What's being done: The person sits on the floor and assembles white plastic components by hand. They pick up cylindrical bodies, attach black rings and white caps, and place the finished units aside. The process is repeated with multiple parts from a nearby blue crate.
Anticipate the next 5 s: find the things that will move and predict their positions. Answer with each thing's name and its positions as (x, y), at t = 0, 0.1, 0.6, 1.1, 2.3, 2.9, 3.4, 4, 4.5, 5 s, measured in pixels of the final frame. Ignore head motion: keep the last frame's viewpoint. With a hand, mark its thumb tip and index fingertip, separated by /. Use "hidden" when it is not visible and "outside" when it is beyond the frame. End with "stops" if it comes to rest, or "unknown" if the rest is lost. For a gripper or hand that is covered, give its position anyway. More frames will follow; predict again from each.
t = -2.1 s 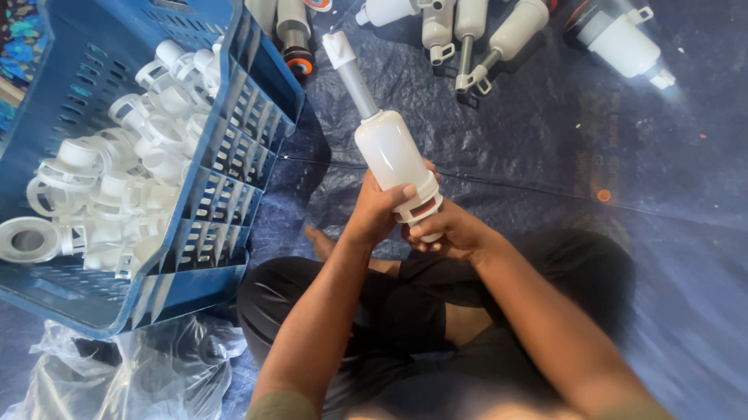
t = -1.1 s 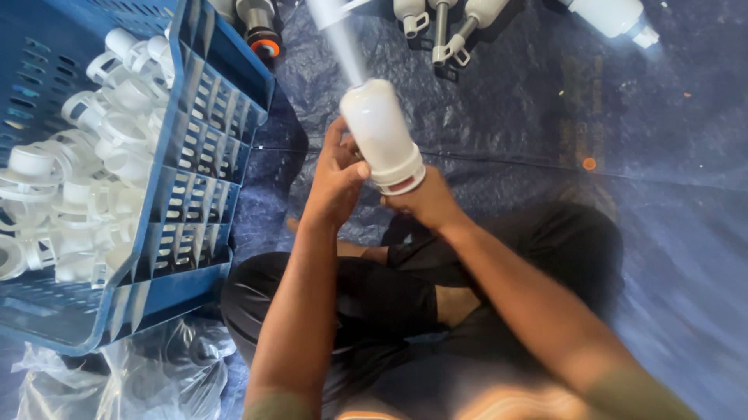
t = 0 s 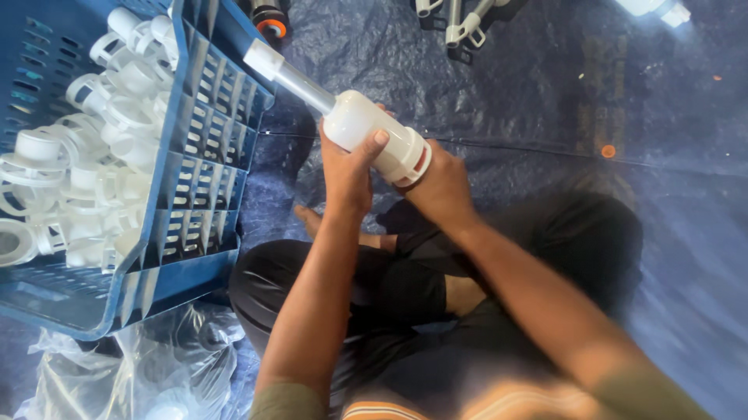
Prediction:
white flush valve assembly: (366, 131) (365, 130) (366, 128) (373, 126) (352, 129) (375, 131) (407, 169) (410, 133) (401, 130) (424, 124)
left hand: (386, 135)/(355, 102) (386, 132)/(361, 97) (390, 122)/(365, 88) (389, 141)/(382, 98) (375, 133)/(346, 101) (394, 161)/(404, 121) (403, 196)/(419, 153) (119, 334)/(136, 327) (105, 340)/(101, 336) outside/(43, 397)
right hand: (388, 169)/(412, 149) (385, 173)/(408, 146) (375, 197)/(376, 177) (383, 198)/(382, 179) (386, 167)/(406, 147) (383, 205)/(381, 180) (377, 221)/(375, 237) (418, 157)/(412, 166) (426, 156)/(421, 160) (423, 138)/(415, 138)

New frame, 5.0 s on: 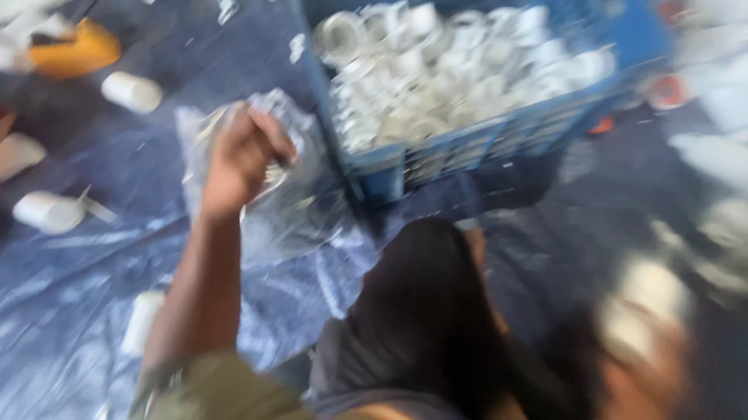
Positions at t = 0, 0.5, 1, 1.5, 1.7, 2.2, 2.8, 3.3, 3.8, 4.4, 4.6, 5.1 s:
white flush valve assembly: (646, 303) (630, 281) (649, 300) (628, 303) (622, 306) (643, 271) (660, 257) (669, 273) (662, 266) (647, 259) (650, 260) (640, 258)
black rubber ring: (280, 152) (622, 313) (631, 312) (642, 315) (630, 310) (651, 273) hidden hidden hidden (631, 257) (636, 255) (632, 260)
left hand: (260, 135)/(278, 142) (629, 305)/(623, 289) (621, 305)/(633, 289) (641, 313)/(632, 290) (645, 317)/(632, 289) (649, 256)/(643, 246) (655, 233)/(649, 239) (655, 253)/(672, 256) (648, 254)/(665, 249) (635, 259)/(649, 239) (628, 269)/(656, 239) (617, 255)/(651, 237)
right hand: (634, 309)/(619, 298) (654, 300)/(633, 275) (687, 331)/(665, 294) (676, 329)/(637, 297) (674, 331)/(630, 296) (653, 278)/(695, 255) (646, 260)/(683, 235) (647, 271)/(697, 243) (639, 272)/(669, 243) (648, 275)/(664, 245) (649, 279)/(660, 244) (653, 275)/(653, 245)

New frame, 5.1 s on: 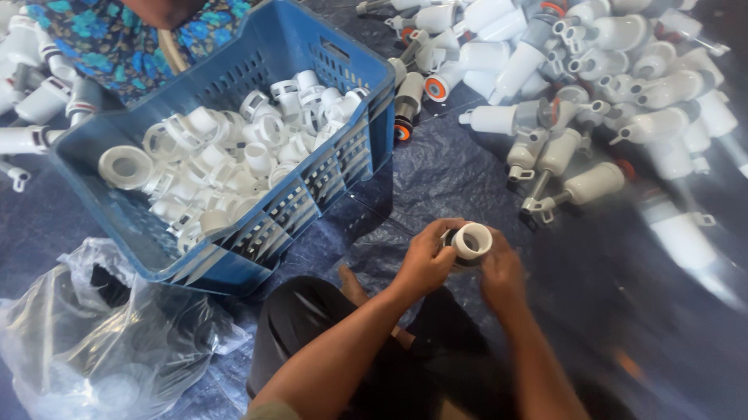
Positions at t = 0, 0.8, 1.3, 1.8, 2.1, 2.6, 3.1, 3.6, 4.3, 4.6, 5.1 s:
white flush valve assembly: (469, 244) (468, 245) (466, 259) (457, 258) (356, 229) (11, 395) hidden hidden hidden hidden hidden
black rubber ring: (465, 249) (461, 244) (460, 263) (454, 260) (368, 294) (78, 385) hidden hidden hidden hidden hidden
white valve body with orange seal: (594, 183) (594, 183) (594, 183) (594, 183) (594, 183) (594, 183) (594, 183) (594, 183) (570, 248) (515, 310) (478, 284)
white valve body with long gray stem: (559, 152) (559, 152) (559, 152) (559, 152) (559, 152) (559, 152) (559, 152) (559, 152) (551, 188) (490, 190) (490, 190)
left hand: (449, 251)/(464, 225) (453, 254)/(457, 227) (448, 249)/(466, 232) (437, 216)/(430, 226) (347, 255)/(351, 224) (16, 380)/(36, 369) (23, 192)/(54, 188) (424, 206)/(426, 211) (455, 267)/(446, 250) (448, 270)/(436, 252) (435, 283)/(428, 263)
right hand: (487, 251)/(475, 228) (463, 263)/(460, 229) (481, 263)/(482, 240) (472, 259)/(471, 244) (491, 268)/(488, 251) (477, 273)/(477, 259) (489, 278)/(493, 266) (499, 275)/(507, 258) (505, 230)/(503, 217) (498, 338)/(505, 293) (484, 304)/(487, 263)

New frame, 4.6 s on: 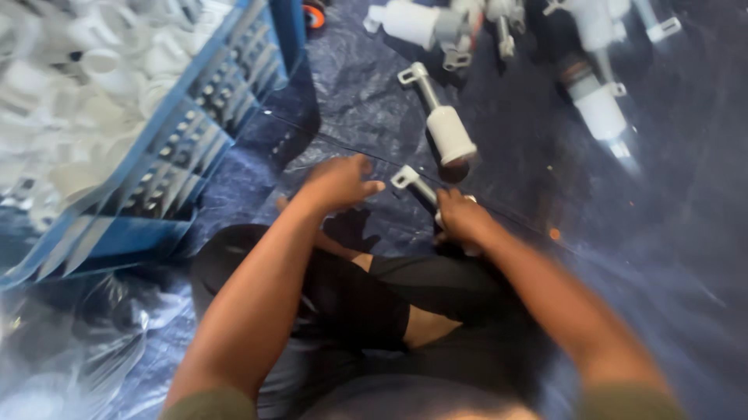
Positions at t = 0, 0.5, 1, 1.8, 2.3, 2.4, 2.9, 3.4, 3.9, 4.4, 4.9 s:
white valve body with orange seal: (458, 222) (414, 224) (439, 208) (415, 219) (511, 288) (501, 289) (428, 215) (407, 227) (319, 277) (369, 198) (373, 207)
left hand: (381, 187)/(365, 168) (368, 203)/(357, 181) (379, 201)/(362, 159) (402, 198)/(396, 148) (409, 235)/(416, 158) (411, 232)/(419, 158) (391, 174)/(368, 165) (389, 185)/(391, 163) (393, 192)/(390, 172) (59, 94)/(36, 53) (29, 56)/(35, 54)
right hand: (436, 242)/(438, 197) (421, 214)/(420, 171) (443, 151)/(459, 141) (444, 165)/(426, 158) (453, 193)/(508, 153) (462, 191)/(506, 155) (431, 173)/(467, 159) (394, 196)/(406, 178) (405, 195)/(402, 174) (417, 193)/(418, 173) (412, 182)/(413, 170)

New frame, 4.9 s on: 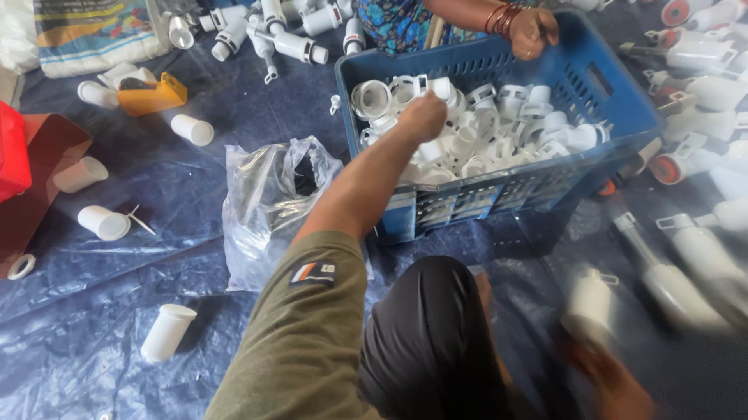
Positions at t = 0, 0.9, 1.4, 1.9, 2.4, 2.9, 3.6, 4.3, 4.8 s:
white valve body with orange seal: (590, 306) (623, 301) (619, 298) (614, 300) (614, 302) (609, 304) (628, 291) (690, 300) (660, 315)
white slotted cap: (431, 145) (595, 342) (597, 347) (596, 348) (604, 346) (598, 342) (599, 343) (612, 354) (599, 353)
left hand: (435, 115)/(436, 115) (597, 315)/(596, 309) (599, 319)/(602, 312) (605, 318)/(603, 317) (601, 321)/(598, 317) (590, 321)/(594, 315) (601, 317)/(604, 311) (612, 334)/(624, 325) (606, 334)/(619, 328)
right hand: (592, 343)/(597, 337) (625, 346)/(628, 329) (636, 346)/(621, 326) (637, 346)/(613, 325) (630, 344)/(621, 330) (623, 344)/(622, 332) (602, 358)/(625, 341) (620, 364)/(643, 351) (608, 366)/(629, 350)

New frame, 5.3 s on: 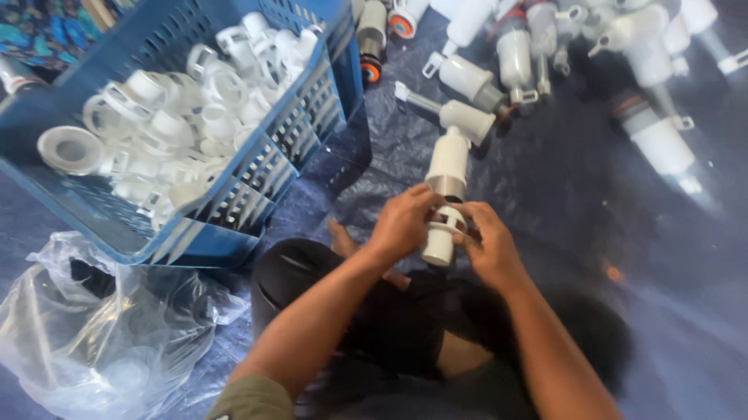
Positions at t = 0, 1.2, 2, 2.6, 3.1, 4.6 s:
white valve body with orange seal: (449, 162) (439, 184) (456, 167) (438, 166) (430, 171) (433, 169)
white slotted cap: (442, 236) (452, 230) (454, 213) (445, 218) (441, 221) (450, 234)
left hand: (435, 212)/(443, 202) (439, 200)/(437, 199) (461, 212)/(442, 185) (443, 209)/(438, 198) (438, 208)/(434, 203) (452, 222)/(448, 203)
right hand: (451, 234)/(453, 208) (469, 211)/(462, 206) (477, 203)/(462, 200) (469, 205)/(458, 199) (448, 220)/(450, 203) (459, 224)/(459, 204)

